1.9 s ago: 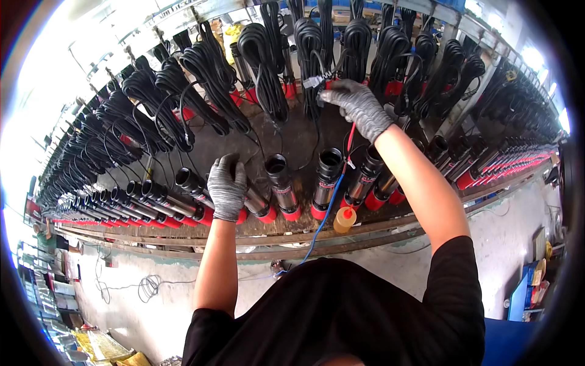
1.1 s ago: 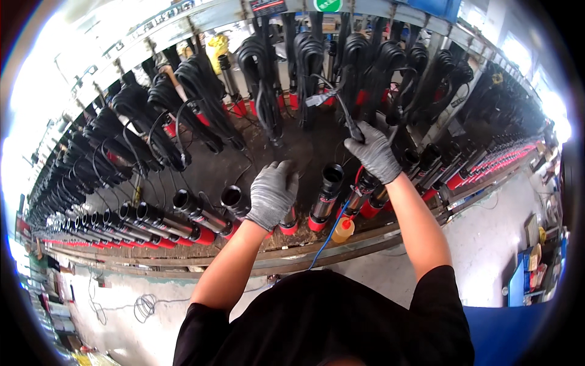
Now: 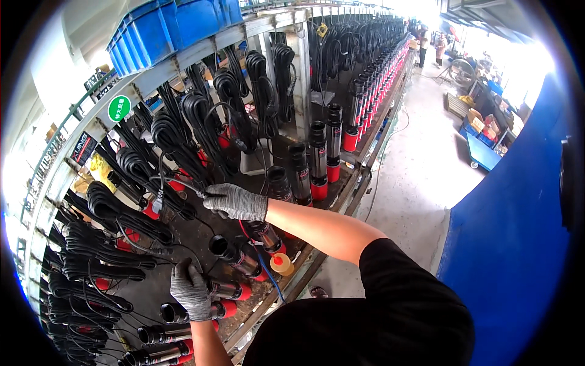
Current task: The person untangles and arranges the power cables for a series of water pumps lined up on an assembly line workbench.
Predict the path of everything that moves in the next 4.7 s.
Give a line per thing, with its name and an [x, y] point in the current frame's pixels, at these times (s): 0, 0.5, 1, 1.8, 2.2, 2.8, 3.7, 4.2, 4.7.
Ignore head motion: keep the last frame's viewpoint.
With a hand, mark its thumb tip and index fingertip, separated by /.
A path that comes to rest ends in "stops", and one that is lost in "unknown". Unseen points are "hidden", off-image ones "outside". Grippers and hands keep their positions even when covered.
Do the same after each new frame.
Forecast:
steel water pump with red base: [218, 287] [217, 288] [218, 296] [221, 302] [222, 304] [225, 311] [223, 309] [216, 297] [210, 283]
test connector with red and blue lead: [216, 199] [215, 202] [218, 203] [220, 200] [221, 198] [224, 198] [227, 195] [206, 196] [214, 187]
black power cord with plug: [201, 192] [205, 199] [206, 197] [210, 191] [210, 189] [211, 189] [211, 183] [187, 221] [187, 221]
left hand: [189, 268]/[189, 262] [189, 269]/[188, 262] [205, 285]/[202, 279] [222, 303]/[220, 301] [224, 305]/[223, 303] [227, 304]/[222, 299] [231, 302]/[204, 290] [220, 291]/[198, 278] [201, 263]/[185, 252]
right hand: [205, 205]/[202, 205] [207, 208]/[205, 206] [210, 210]/[206, 205] [214, 197]/[207, 203] [215, 193]/[210, 200] [214, 193]/[212, 197] [215, 187]/[210, 188] [189, 183]/[188, 190] [192, 179]/[199, 184]

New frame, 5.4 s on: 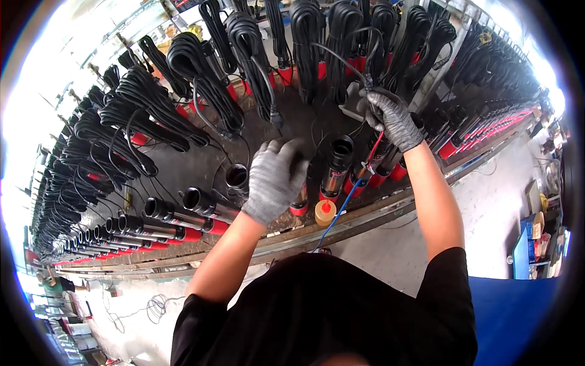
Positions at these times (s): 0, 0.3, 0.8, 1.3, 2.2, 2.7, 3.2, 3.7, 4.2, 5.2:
steel water pump with red base: [298, 181] [298, 180] [298, 180] [299, 189] [297, 215] [294, 215] [301, 210] [312, 216] [311, 217] [297, 185]
black power cord with plug: [367, 85] [369, 88] [371, 92] [367, 92] [370, 92] [370, 91] [368, 91] [367, 90] [366, 86] [296, 120]
left hand: [300, 161]/[299, 142] [303, 154]/[305, 141] [302, 151]/[301, 139] [302, 173]/[302, 162] [306, 211]/[308, 210] [301, 207]/[302, 203] [317, 210]/[300, 181] [325, 218]/[309, 188] [325, 217]/[307, 189] [299, 161]/[294, 141]
right hand: [373, 93]/[361, 94] [374, 97]/[360, 91] [370, 106]/[360, 96] [369, 100]/[360, 99] [375, 98]/[362, 99] [377, 96]/[364, 98] [377, 95]/[367, 97] [380, 89]/[367, 94] [380, 89]/[368, 94] [377, 98]/[361, 102]

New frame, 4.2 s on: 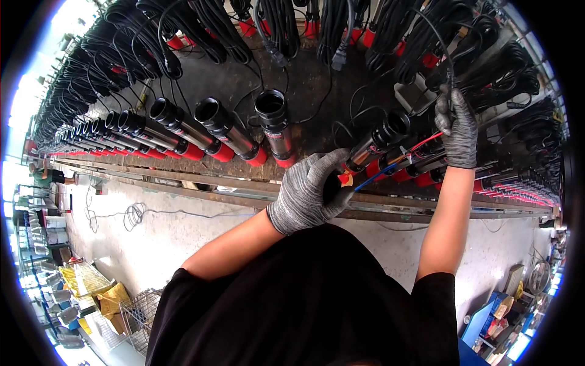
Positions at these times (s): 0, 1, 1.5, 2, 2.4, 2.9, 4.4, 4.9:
steel water pump with red base: [331, 183] [330, 142] [328, 139] [325, 137] [325, 139] [329, 130] stops
steel water pump with red base: [377, 142] [377, 142] [377, 142] [377, 142] [377, 142] [377, 142] [384, 146] [380, 173]
test connector with red and blue lead: [452, 105] [445, 114] [497, 95] [475, 78] [471, 112] [468, 114] [469, 117] [472, 118]
black power cord with plug: [451, 79] [364, 71] stops
black power cord with plug: hidden hidden hidden [466, 56] [463, 96] [466, 92] [466, 99] [470, 102]
left hand: [348, 190]/[345, 150] [344, 117]/[348, 94] [348, 109]/[352, 98] [354, 109]/[356, 97] [358, 111]/[360, 100] [358, 106]/[363, 86] [403, 133]/[402, 128] [403, 174]/[406, 169]
right hand: [456, 91]/[441, 88] [452, 97]/[433, 92] [500, 75]/[495, 66] [462, 53]/[466, 60] [454, 102]/[456, 102] [461, 99]/[457, 97] [470, 109]/[458, 102] [476, 110]/[460, 102]

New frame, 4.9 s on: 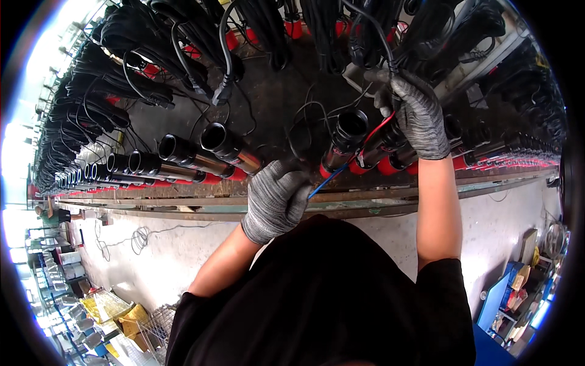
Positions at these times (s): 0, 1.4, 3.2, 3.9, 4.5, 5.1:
steel water pump with red base: [292, 183] [302, 182] [312, 181] [290, 143] stops
test connector with red and blue lead: [397, 91] [398, 87] [363, 78] [465, 93] [435, 96] [442, 99]
black power cord with plug: [393, 70] [392, 64] [355, 60] [375, 34] stops
black power cord with plug: hidden hidden hidden [454, 70] [428, 74] [436, 79]
left hand: [306, 183]/[308, 177] [324, 189]/[315, 157] [332, 185]/[325, 153] [295, 114]/[285, 96] [359, 113]/[360, 94] [365, 113]/[359, 91]
right hand: [397, 79]/[376, 75] [398, 76]/[386, 80] [347, 82]/[341, 65] [461, 83]/[450, 59] [428, 84]/[417, 82] [441, 87]/[422, 80]

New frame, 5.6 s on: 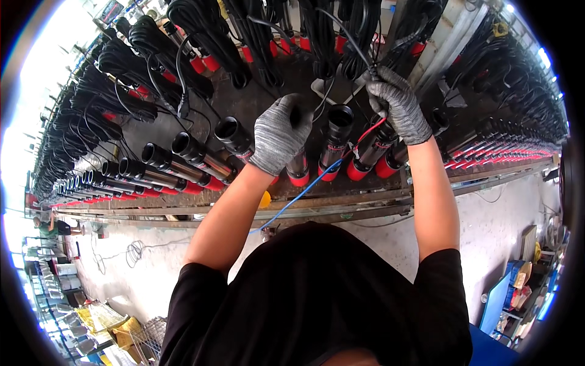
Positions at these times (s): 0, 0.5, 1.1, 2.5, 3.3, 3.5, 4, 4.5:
steel water pump with red base: [296, 146] [296, 145] [291, 182] [289, 188] [292, 196] [293, 197] [291, 185] [299, 151]
test connector with red and blue lead: [379, 89] [383, 88] [383, 88] [386, 91] [393, 92] [392, 92] [412, 105] [519, 121]
black power cord with plug: [373, 72] [378, 74] [377, 71] [379, 73] [383, 72] [381, 71] [316, 80] [316, 80]
left hand: [308, 113]/[301, 97] [308, 113]/[302, 97] [301, 179]/[303, 171] [302, 190]/[301, 175] [309, 201]/[298, 164] [310, 201]/[301, 164] [309, 185]/[298, 152] [307, 132]/[297, 109]
right hand: [374, 83]/[365, 78] [376, 91]/[367, 81] [375, 83]/[366, 80] [386, 79]/[372, 80] [389, 76]/[375, 76] [388, 77]/[376, 76] [410, 84]/[395, 80] [518, 101]/[518, 95]

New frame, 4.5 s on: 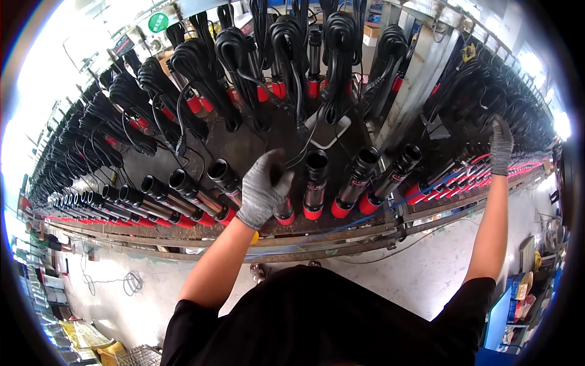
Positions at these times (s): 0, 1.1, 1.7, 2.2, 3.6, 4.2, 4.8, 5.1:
steel water pump with red base: [315, 184] [315, 184] [318, 185] [320, 184] [314, 209] [318, 214] [324, 217] [325, 217]
test connector with red and blue lead: [496, 139] [387, 117] [394, 128] [390, 125] [393, 128] [396, 128] [405, 133] [406, 132]
black power cord with plug: hidden [381, 99] [392, 112] [390, 113] [393, 115] [391, 112] [346, 114] [346, 114]
left hand: [289, 174]/[280, 153] [285, 159]/[283, 145] [326, 146]/[328, 138] [328, 150]/[331, 143] [326, 209]/[328, 207] [333, 216]/[338, 200] [337, 222]/[334, 186] [337, 220]/[334, 186]
right hand: [494, 120]/[493, 114] [376, 107]/[374, 106] [384, 119]/[376, 111] [382, 123]/[377, 116] [391, 119]/[381, 120] [394, 118]/[384, 119] [411, 114]/[395, 121] [407, 115]/[396, 118]

